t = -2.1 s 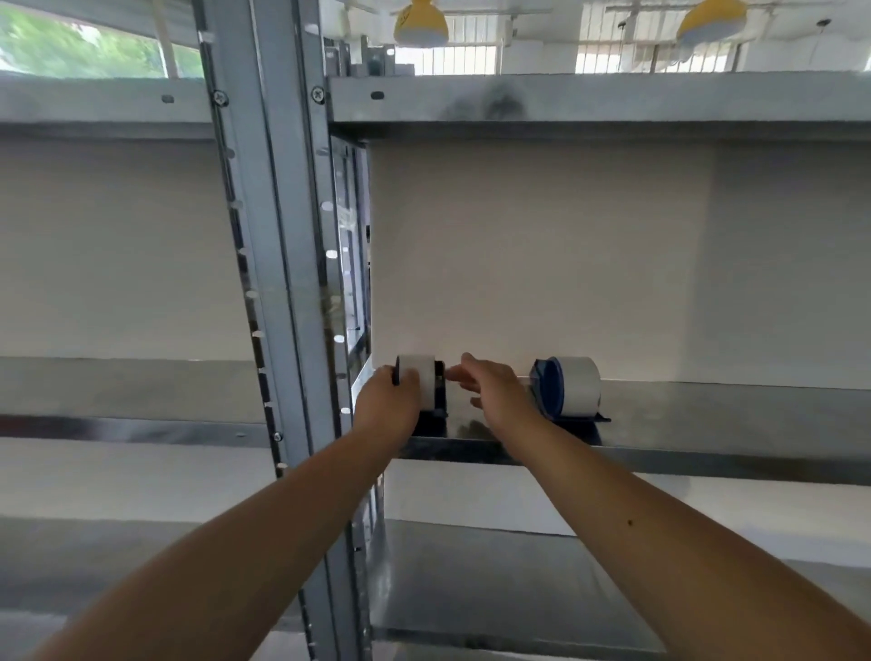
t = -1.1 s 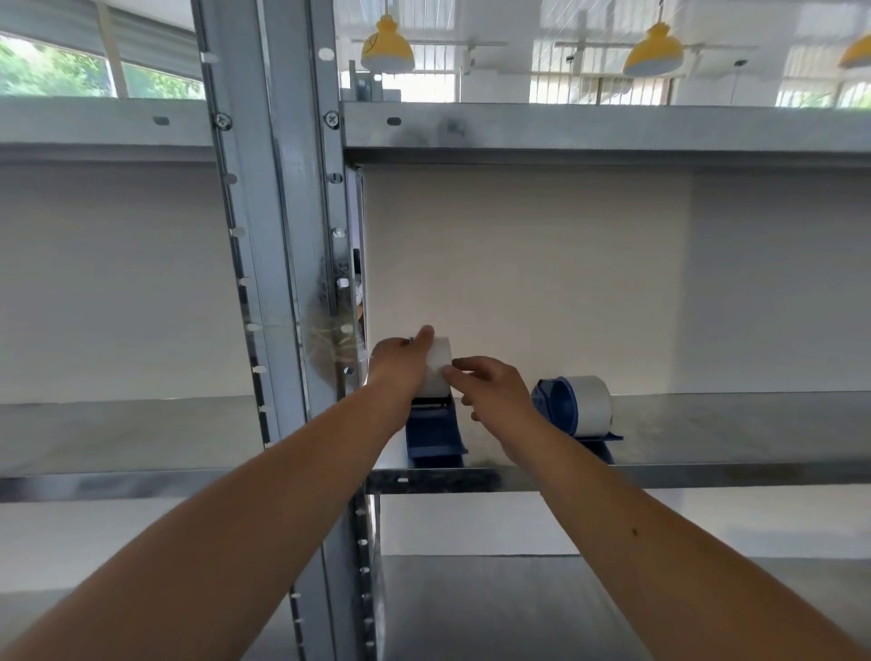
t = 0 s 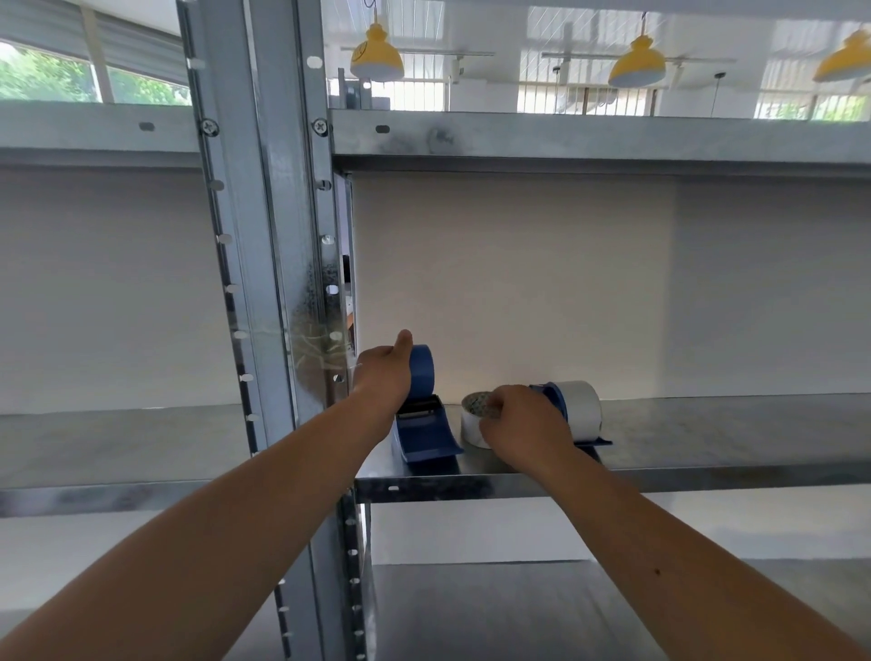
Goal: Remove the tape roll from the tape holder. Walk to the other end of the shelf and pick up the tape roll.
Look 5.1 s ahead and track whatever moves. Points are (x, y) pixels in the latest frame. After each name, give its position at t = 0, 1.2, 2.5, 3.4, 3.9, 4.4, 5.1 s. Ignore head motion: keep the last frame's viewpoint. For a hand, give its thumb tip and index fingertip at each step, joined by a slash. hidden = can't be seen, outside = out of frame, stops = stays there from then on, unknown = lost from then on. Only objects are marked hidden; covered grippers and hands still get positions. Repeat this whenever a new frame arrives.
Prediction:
blue tape dispenser: (423, 409) (402, 392) stops
left hand: (401, 328)/(407, 368) (480, 327)/(480, 331) outside outside outside outside outside
right hand: (490, 419)/(488, 417) (498, 344)/(496, 329) outside unknown

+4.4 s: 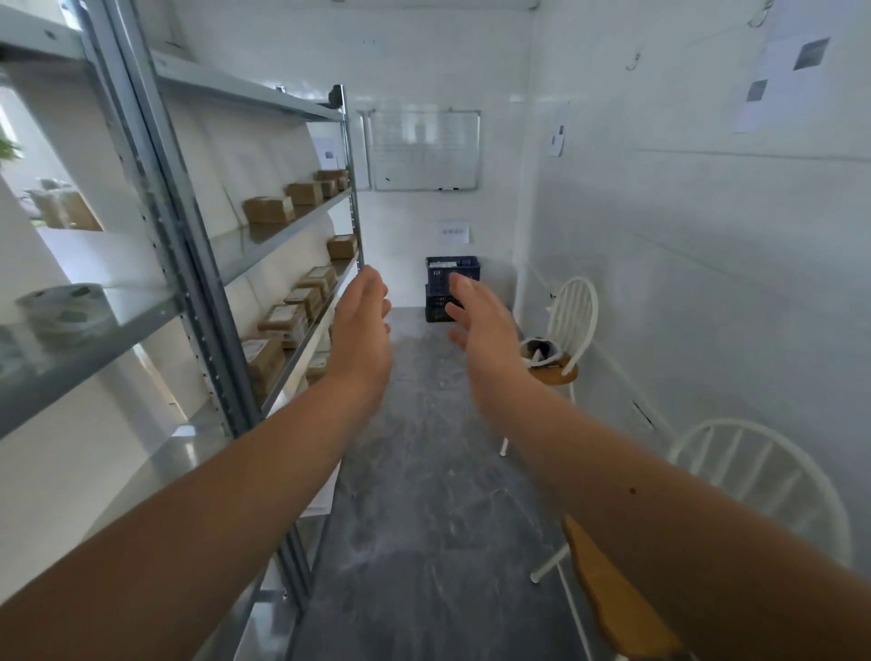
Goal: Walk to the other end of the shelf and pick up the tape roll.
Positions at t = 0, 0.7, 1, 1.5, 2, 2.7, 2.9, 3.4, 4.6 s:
clear printed tape roll: (7, 352) (7, 352) (7, 352) (7, 352) outside outside outside (4, 300) hidden
left hand: (378, 270)/(393, 267) (197, 250)/(209, 241) (65, 264)/(77, 257) outside (26, 300)/outside (15, 337)/outside outside outside unknown
right hand: (454, 282)/(444, 279) (281, 244)/(267, 243) (178, 241)/(162, 245) (49, 237)/(4, 247) (45, 240)/(7, 252) (46, 258)/(15, 270) (50, 257)/(22, 272) (7, 237)/outside unknown

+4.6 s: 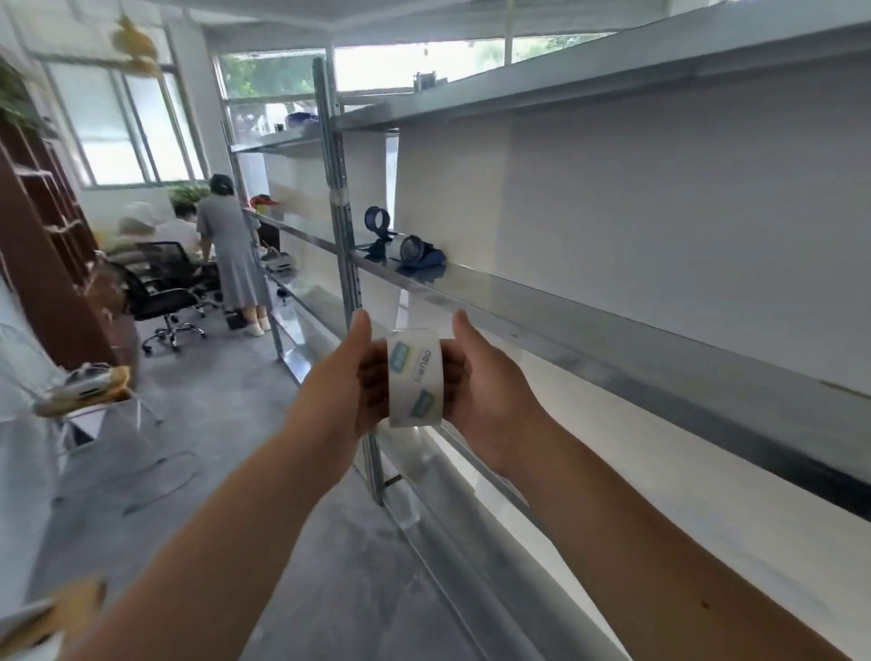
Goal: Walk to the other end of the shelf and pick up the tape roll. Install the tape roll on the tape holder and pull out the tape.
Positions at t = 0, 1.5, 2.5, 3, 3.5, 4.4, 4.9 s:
clear printed tape roll: (415, 377) (211, 280) (308, 237) (360, 230) (377, 221) (396, 229) (393, 232)
left hand: (360, 313)/(407, 352) (182, 253)/(200, 264) (278, 214)/(291, 223) (338, 209)/(344, 214) (351, 197)/(352, 204) (369, 210)/(378, 208) (370, 215)/(378, 210)
right hand: (460, 317)/(410, 351) (223, 242)/(207, 264) (303, 207)/(292, 221) (351, 201)/(346, 211) (359, 200)/(356, 206) (384, 208)/(378, 217) (371, 207)/(391, 211)

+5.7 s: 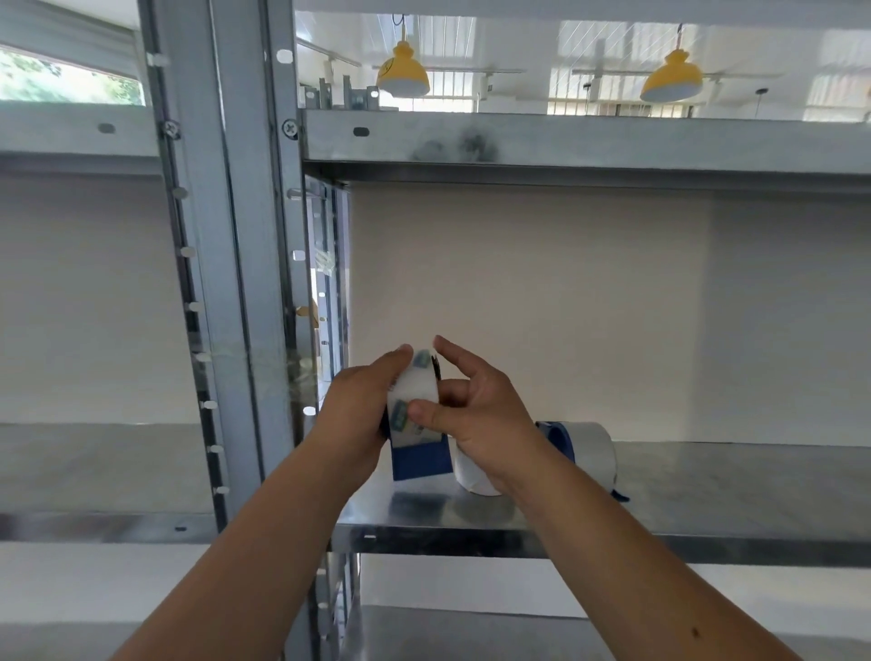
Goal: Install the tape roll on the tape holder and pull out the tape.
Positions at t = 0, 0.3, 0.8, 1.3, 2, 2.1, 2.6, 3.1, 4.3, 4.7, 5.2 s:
blue tape dispenser: (419, 450) (412, 342) (419, 350) (404, 341) (402, 349) (409, 349) (411, 370) (437, 387) (426, 377) (426, 357) (421, 433)
clear printed tape roll: (415, 401) (429, 393) (432, 408) (412, 403) (408, 411) (410, 413) (424, 426) (435, 443) (414, 433) (425, 398) (420, 399)
left hand: (413, 344)/(422, 364) (428, 361)/(451, 370) (443, 414)/(442, 419) (424, 370)/(422, 392) (421, 377)/(438, 390) (437, 383)/(436, 396) (449, 433)/(444, 412) (427, 469)/(445, 449) (402, 452)/(447, 429) (413, 389)/(445, 369) (410, 368)/(423, 373)
right hand: (405, 407)/(435, 339) (440, 382)/(431, 365) (438, 413)/(429, 406) (446, 388)/(441, 383) (412, 379)/(406, 360) (422, 366)/(414, 364) (443, 337)/(430, 341) (444, 294)/(440, 312) (449, 350)/(440, 353) (449, 362)/(435, 373) (431, 392)/(401, 403)

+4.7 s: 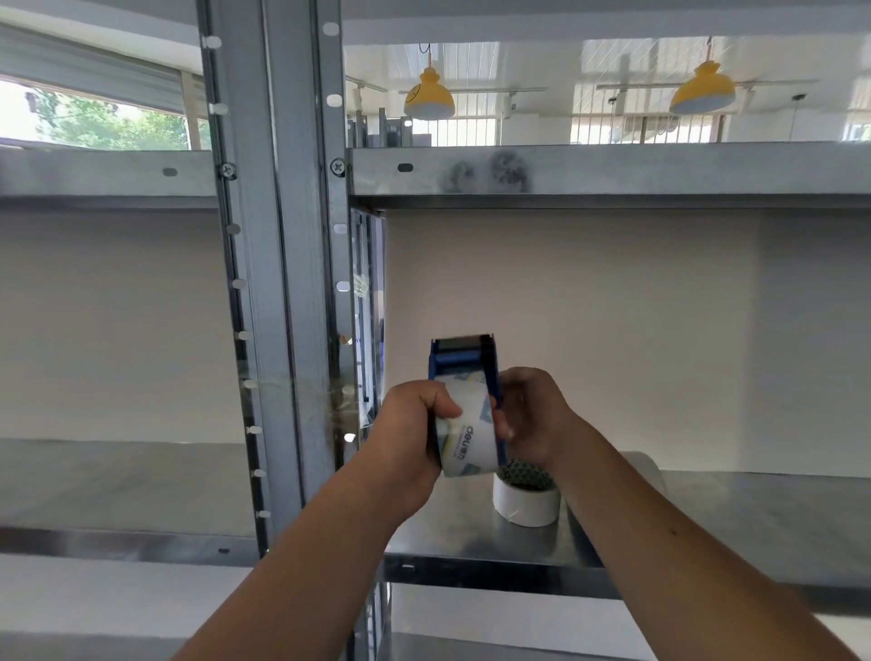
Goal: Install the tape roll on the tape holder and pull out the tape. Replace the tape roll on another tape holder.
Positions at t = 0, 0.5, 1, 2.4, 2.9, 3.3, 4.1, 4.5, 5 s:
blue tape dispenser: (463, 382) (458, 459) (446, 480) (452, 502) (461, 492) stops
clear printed tape roll: (464, 425) (458, 425) (442, 445) (440, 478) (443, 485) stops
blue tape dispenser: (578, 525) (578, 525) (578, 525) (578, 525) (578, 525) (578, 525) (689, 498) (672, 499) (681, 515)
left hand: (455, 419)/(485, 397) (449, 395)/(463, 400) (432, 410)/(450, 434) (433, 451)/(443, 455) (593, 507)/(583, 468) (649, 506)/(645, 473) (633, 499)/(646, 486) (628, 488)/(650, 500) (604, 449)/(623, 459)
right hand: (486, 387)/(473, 399) (468, 418)/(437, 429) (452, 476)/(429, 474) (477, 503)/(479, 505) (602, 486)/(596, 475) (696, 481)/(707, 451) (637, 492)/(645, 477) (637, 494)/(639, 494) (614, 530)/(634, 496)

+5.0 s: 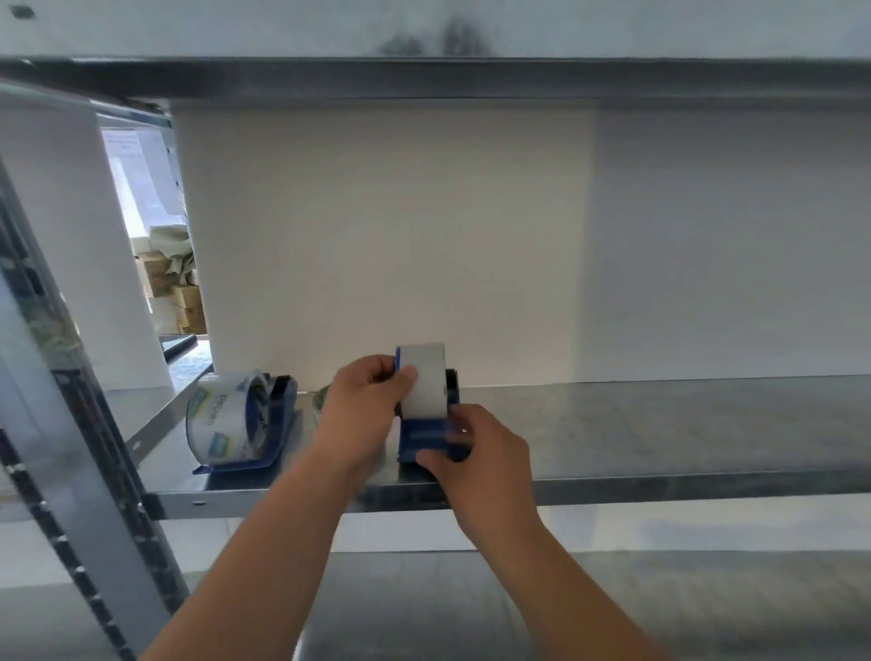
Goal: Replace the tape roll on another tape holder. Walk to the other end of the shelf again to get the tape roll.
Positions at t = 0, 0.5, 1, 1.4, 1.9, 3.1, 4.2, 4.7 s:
blue tape dispenser: (427, 429) (425, 414) (422, 406) (423, 404) (400, 347) hidden hidden hidden
white tape roll: (423, 380) (425, 351) (492, 397) (493, 412) (510, 415) hidden hidden hidden
left hand: (406, 369)/(421, 378) (414, 313)/(416, 335) (409, 314)/(411, 335) (408, 311)/(407, 333) (542, 320)/(523, 277) unknown
right hand: (414, 447)/(433, 414) (420, 358)/(430, 351) (491, 408)/(482, 389) (476, 378)/(475, 366) (586, 317)/(583, 292) unknown

